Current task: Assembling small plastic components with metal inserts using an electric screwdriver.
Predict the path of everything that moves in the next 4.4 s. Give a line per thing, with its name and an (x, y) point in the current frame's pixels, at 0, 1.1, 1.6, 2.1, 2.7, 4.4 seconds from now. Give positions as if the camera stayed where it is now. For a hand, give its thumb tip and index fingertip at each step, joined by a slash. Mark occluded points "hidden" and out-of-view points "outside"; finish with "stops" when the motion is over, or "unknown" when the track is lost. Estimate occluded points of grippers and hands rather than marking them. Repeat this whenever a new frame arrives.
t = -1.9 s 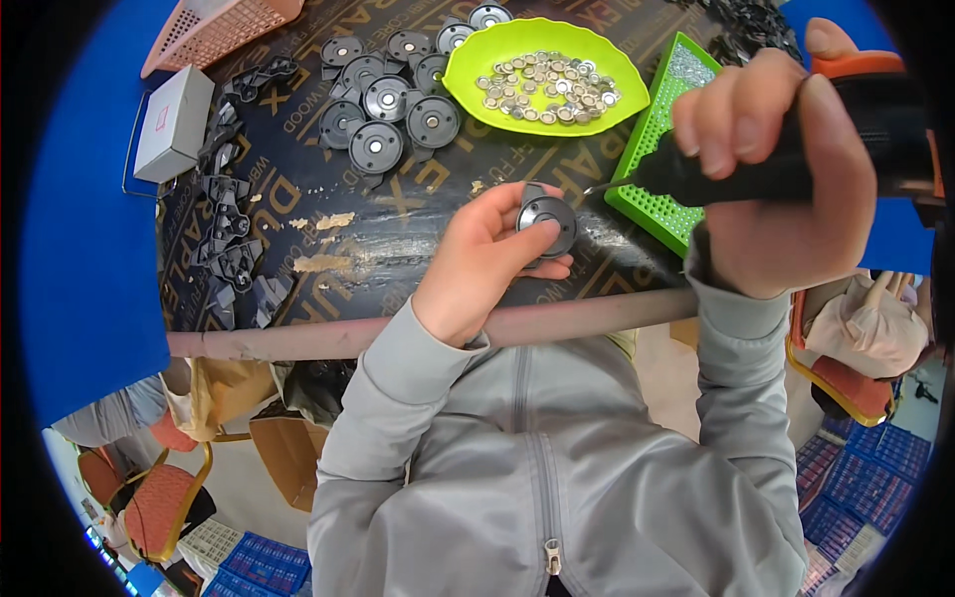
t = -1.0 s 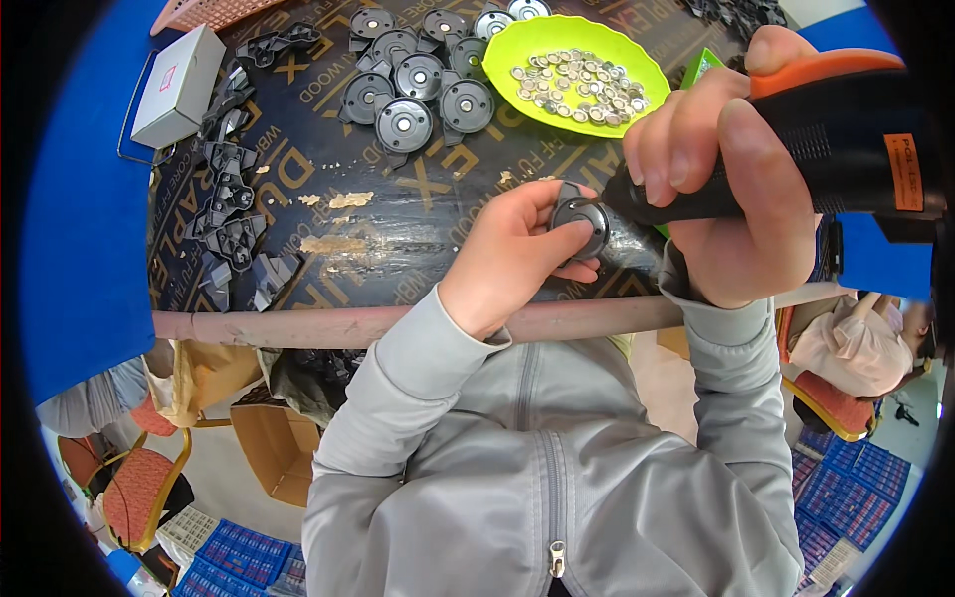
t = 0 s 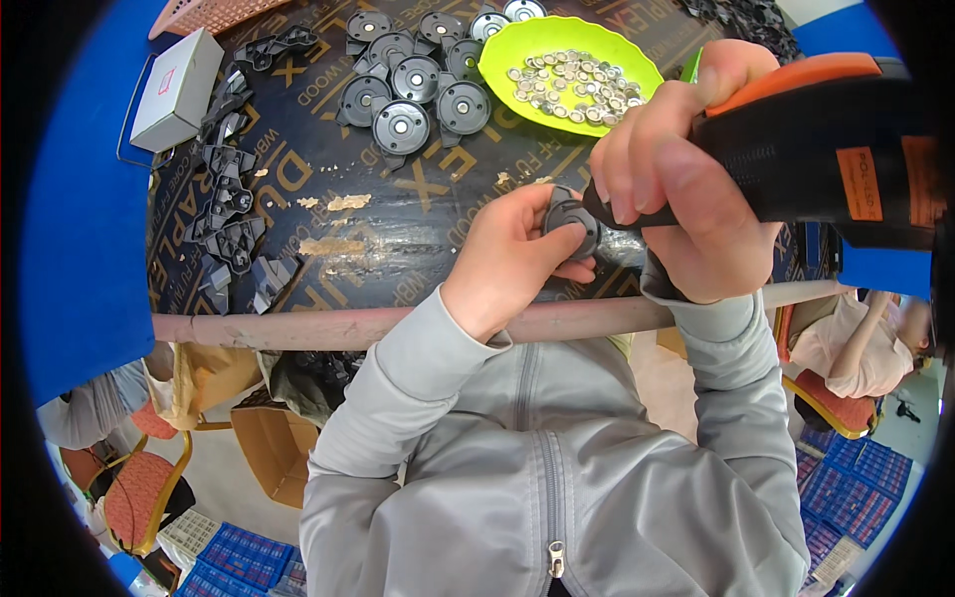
black and orange electric screwdriver: (783, 157) (814, 106) (878, 265) (875, 279) (874, 314) (870, 302)
round dark gray plastic component: (571, 230) (559, 228) (655, 298) (655, 319) (673, 318) (650, 310)
left hand: (584, 231)/(587, 209) (573, 228)/(571, 197) (595, 292)/(680, 258) (593, 318)/(667, 280) (611, 335)/(683, 280) (597, 323)/(656, 273)
right hand: (679, 164)/(708, 65) (768, 77)/(784, 73) (917, 267)/(918, 189) (928, 281)/(923, 210) (929, 327)/(933, 257) (925, 339)/(935, 268)

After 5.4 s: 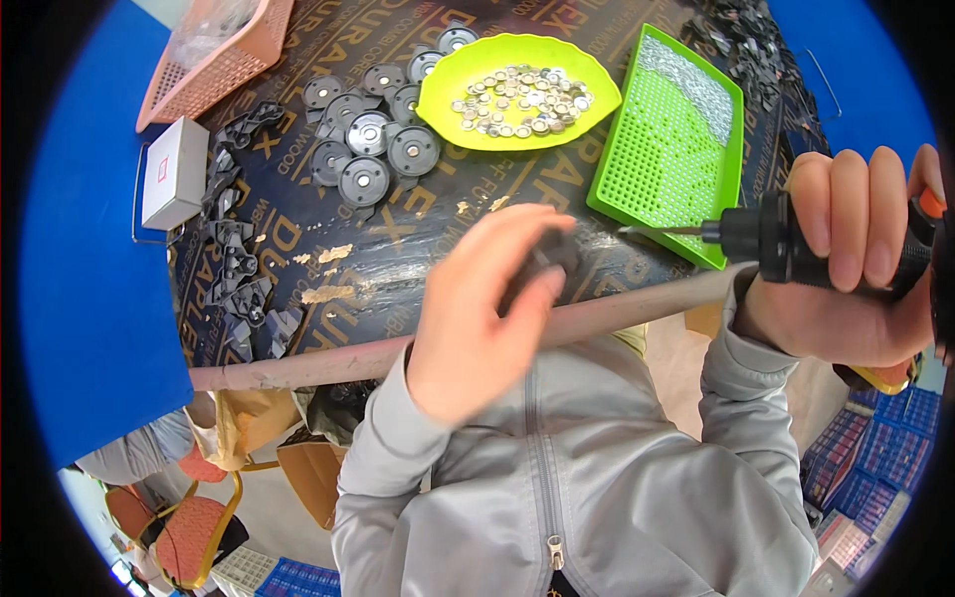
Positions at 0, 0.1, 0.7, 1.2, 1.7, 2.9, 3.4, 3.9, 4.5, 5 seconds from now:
black and orange electric screwdriver: (843, 242) (829, 216) (703, 48) (677, 48) (657, 51) (759, 59) (761, 62) (735, 91) (678, 83) (681, 90)
round dark gray plastic component: (549, 261) (525, 229) (516, 200) (514, 204) (516, 210) (511, 204) stops
left hand: (544, 276)/(560, 226) (533, 235)/(537, 197) (496, 198)/(519, 175) (498, 203)/(523, 184) (500, 210)/(523, 188) (490, 206)/(513, 184) (489, 206)/(511, 183) (496, 203)/(520, 184) stops
right hand: (923, 317)/(896, 147) (932, 330)/(869, 90) (868, 55)/outside (842, 66)/outside (775, 49)/outside (792, 52)/(725, 38) (805, 63)/(733, 31) unknown

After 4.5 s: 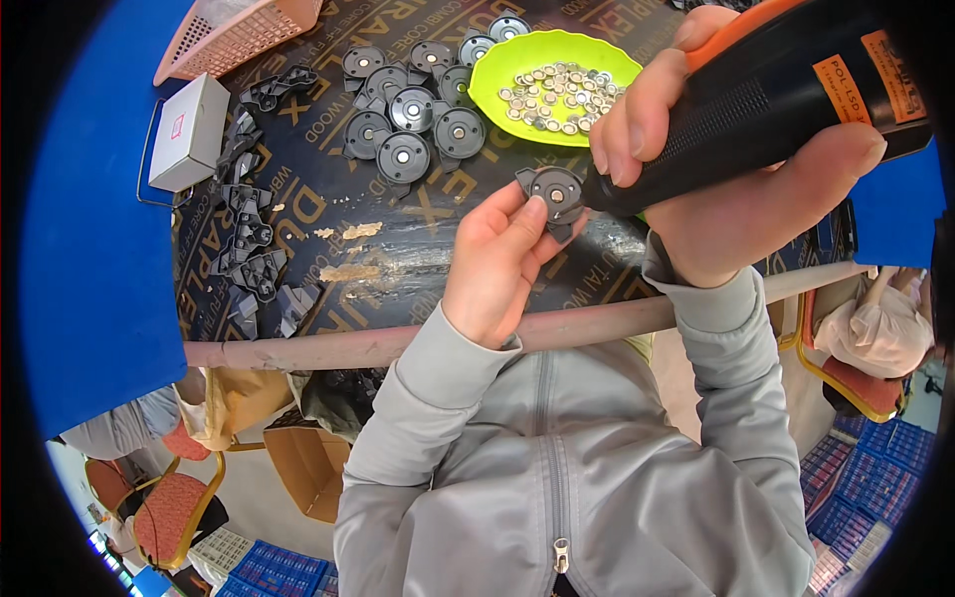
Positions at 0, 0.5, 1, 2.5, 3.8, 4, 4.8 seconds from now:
black and orange electric screwdriver: (754, 107) (750, 113) (752, 133) (817, 257) (776, 65) (775, 65) (767, 74)
round dark gray plastic component: (403, 157) (403, 157) (403, 157) (413, 160) (546, 219) (551, 223) (564, 216)
left hand: (541, 196)/(564, 176) (540, 197)/(565, 181) (542, 194)/(567, 180) (406, 172)/(372, 158) (554, 221)/(556, 193) (560, 226)/(563, 198) (568, 217)/(578, 198)
right hand: (893, 184)/(753, 20) (881, 226)/(778, 8) (708, 119)/(590, 82) (760, 240)/(789, 193) (736, 47)/(744, 39) (734, 48)/(743, 39) (659, 62)/outside

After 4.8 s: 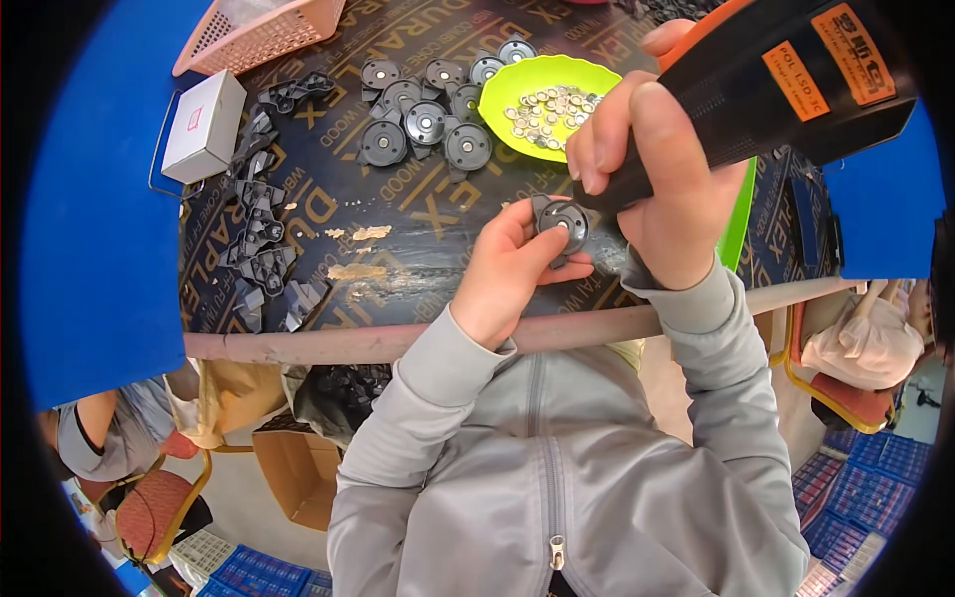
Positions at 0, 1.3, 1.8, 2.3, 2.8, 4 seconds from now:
black and orange electric screwdriver: (739, 97) (734, 99) (793, 104) (774, 96) (777, 96) (716, 89)
round dark gray plastic component: (561, 227) (566, 231) (572, 220) (574, 219) (572, 215) (551, 209)
left hand: (565, 227)/(574, 211) (565, 231)/(575, 214) (555, 225)/(560, 200) (554, 225)/(559, 199) (538, 211)/(554, 196) (523, 198)/(557, 195)
right hand: (648, 90)/(646, 33) (625, 97)/(632, 52) (817, 101)/(771, 75) (788, 77)/(752, 77) (795, 79)/(755, 69) (755, 44)/(651, 39)

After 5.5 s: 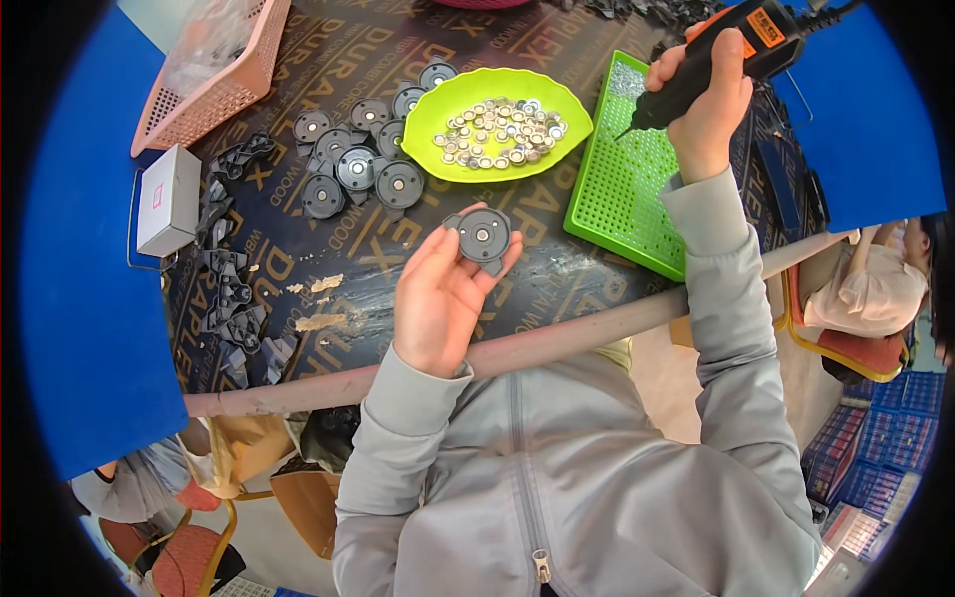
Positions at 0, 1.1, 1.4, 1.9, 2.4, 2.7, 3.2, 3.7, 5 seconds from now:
black and orange electric screwdriver: (713, 63) (703, 118) (636, 137) (617, 153) (615, 184) (666, 221) (753, 233) (725, 230) (735, 232)
round dark gray plastic component: (482, 234) (486, 231) (488, 233) (489, 232) (494, 233) (488, 240) (366, 424) hidden hidden
left hand: (448, 229)/(480, 211) (454, 226)/(485, 210) (456, 226)/(487, 210) (461, 225)/(490, 210) (468, 227)/(496, 210) (465, 235)/(488, 212) (370, 428)/(367, 411) outside/(804, 544) (331, 198)/(308, 159)
right hand: (731, 38)/(691, 35) (858, 164)/(651, 41) (810, 204)/(545, 76) (771, 221)/(520, 104) (742, 214)/(530, 133) (814, 323)/(613, 115) (719, 249)/(722, 177) (714, 230)/(704, 169) (680, 249)/(694, 181)

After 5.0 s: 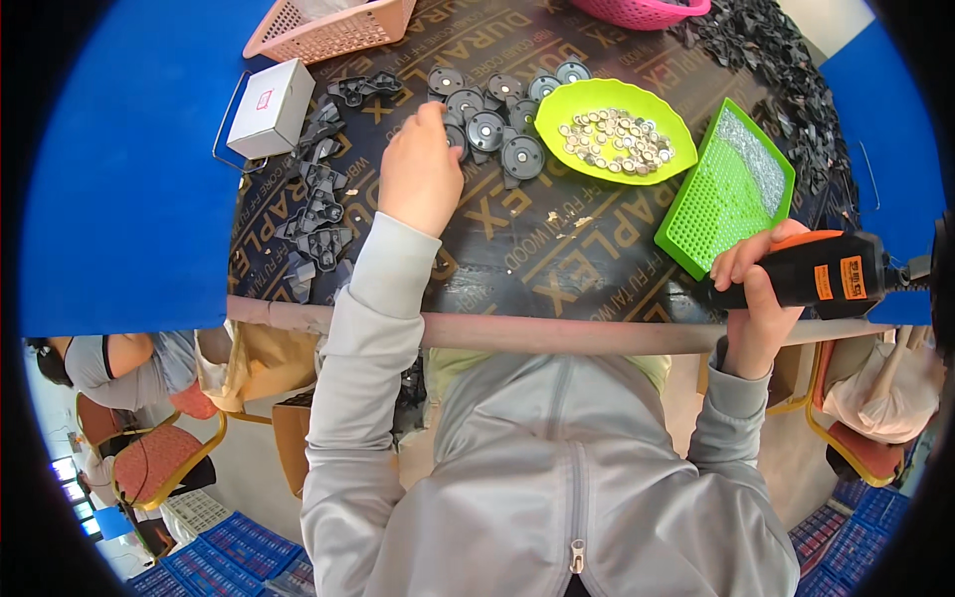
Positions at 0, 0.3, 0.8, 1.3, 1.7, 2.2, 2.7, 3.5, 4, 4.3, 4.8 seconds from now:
black and orange electric screwdriver: (798, 273) (818, 288) (826, 164) (818, 161) (823, 164) (796, 170) (766, 153) (755, 163) (825, 143) (812, 138) (811, 143)
round dark gray plastic component: (451, 142) (509, 204) (596, 252) (595, 258) (598, 255) (614, 253) (618, 254) (616, 259) (600, 238) stops
left hand: (452, 148)/(441, 107) (514, 211)/(511, 177) (615, 250)/(616, 234) (613, 253)/(619, 238) (613, 251)/(617, 236) (622, 250)/(626, 238) (622, 253)/(627, 241) (621, 255)/(625, 252) (594, 222)/(612, 218) stops
right hand: (756, 273)/(774, 225) (791, 280)/(806, 237) (846, 165)/(808, 130) (834, 154)/(798, 130) (855, 162)/(815, 125) (894, 234)/(767, 83) (860, 163)/(712, 92) (796, 190)/(681, 119) (849, 127)/(815, 113) (828, 122)/(798, 120) (829, 128)/(801, 119)

